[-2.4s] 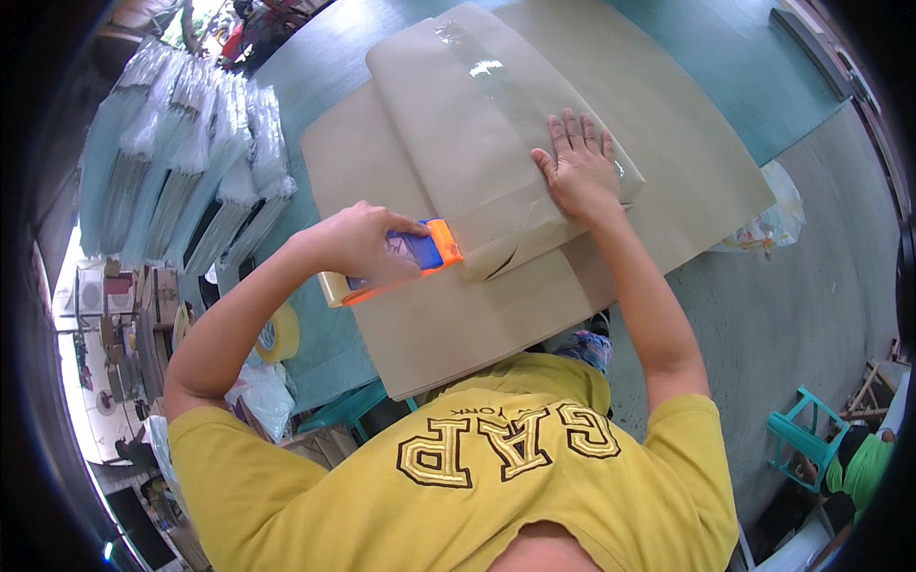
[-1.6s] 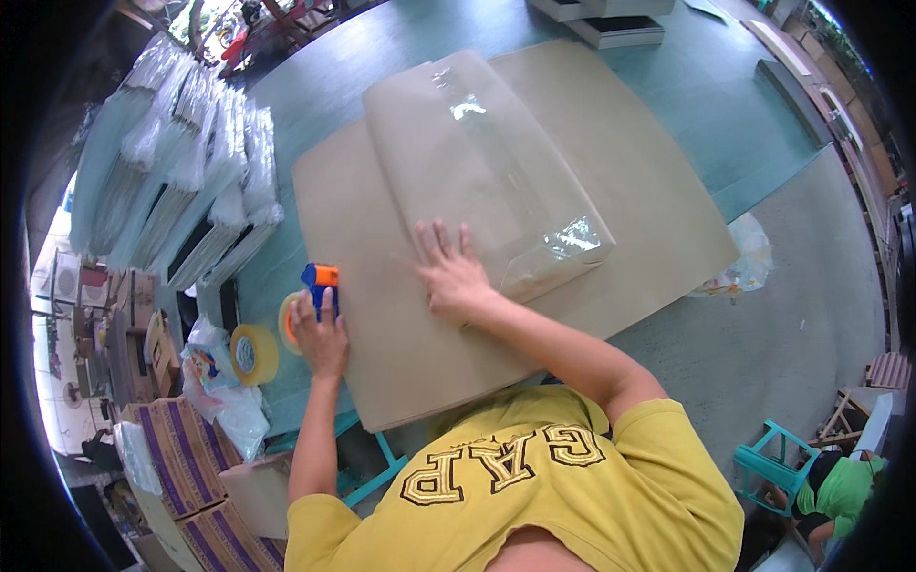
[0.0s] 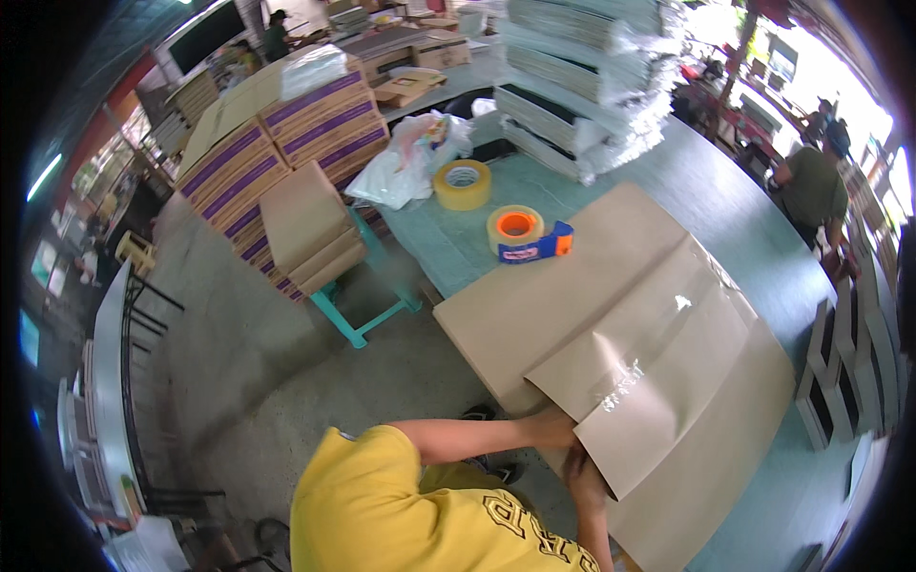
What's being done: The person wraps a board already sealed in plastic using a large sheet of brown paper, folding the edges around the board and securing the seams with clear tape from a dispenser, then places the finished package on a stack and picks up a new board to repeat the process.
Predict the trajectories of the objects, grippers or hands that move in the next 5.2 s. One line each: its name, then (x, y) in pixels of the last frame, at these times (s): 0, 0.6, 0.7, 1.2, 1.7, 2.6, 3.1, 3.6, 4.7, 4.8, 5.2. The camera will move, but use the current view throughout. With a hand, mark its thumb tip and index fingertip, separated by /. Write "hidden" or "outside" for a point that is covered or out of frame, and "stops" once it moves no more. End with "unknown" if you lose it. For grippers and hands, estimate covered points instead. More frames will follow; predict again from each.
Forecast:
brown paper-wrapped board: (651, 365) (649, 359) (653, 355) (647, 350) (652, 344) (667, 344) (661, 350) (664, 343) stops
left hand: (571, 444)/(587, 430) (600, 432)/(607, 408) (590, 429)/(594, 398) (604, 456)/(612, 436) (580, 443)/(584, 432) (553, 359)/(560, 351) (561, 454)/(580, 442) (606, 349)/(603, 374) (584, 385)/(622, 376) (578, 372)/(612, 368) (577, 422)/(591, 426)
right hand: (569, 458)/(577, 449) (568, 477)/(578, 458) (592, 517)/(580, 496) (686, 356)/(708, 343) (621, 437)/(641, 424) (584, 416)/(601, 415) (664, 479)/(651, 467) (673, 438)/(659, 435) (606, 412)/(630, 364) (609, 400)/(619, 352) (610, 395)/(624, 349)

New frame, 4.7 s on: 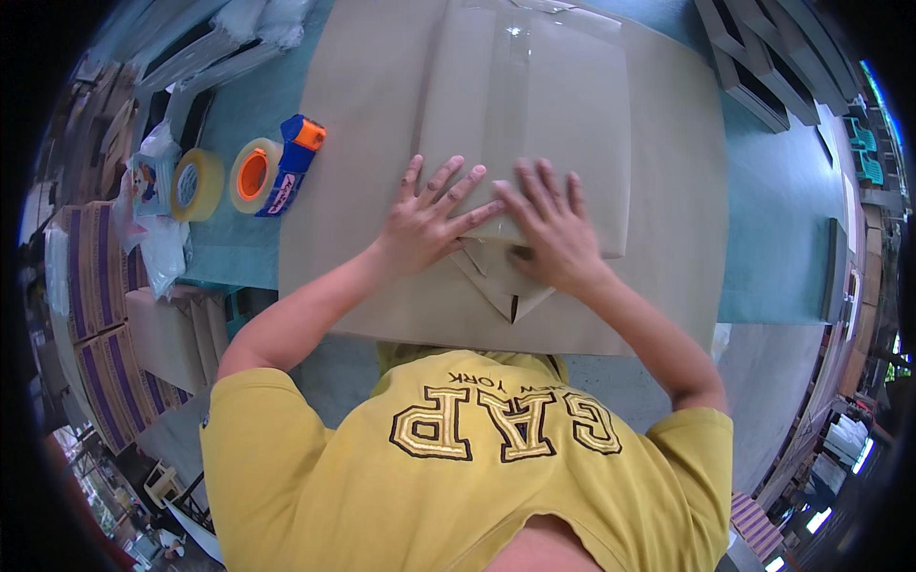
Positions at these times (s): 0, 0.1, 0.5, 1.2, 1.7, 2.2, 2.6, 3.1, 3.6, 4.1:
blue and orange tape dispenser: (275, 170) (275, 170) (275, 170) (275, 170) (275, 170) (275, 170) (284, 149) (560, 212) (470, 183) (470, 182)
left hand: (468, 242)/(499, 207) (450, 231)/(480, 204) (493, 281)/(512, 273) (499, 244)/(498, 243) (505, 219)/(495, 202) (509, 185)/(496, 181) (297, 153)/(286, 112) (534, 219)/(574, 200) (513, 193)/(518, 167) (510, 203)/(519, 172)
right hand: (516, 246)/(497, 185) (508, 233)/(474, 182) (505, 229)/(475, 177) (571, 254)/(562, 215) (538, 214)/(543, 196) (564, 173)/(540, 180) (551, 158)/(530, 147) (601, 180)/(586, 168) (615, 185)/(601, 186) (548, 153)/(590, 132)

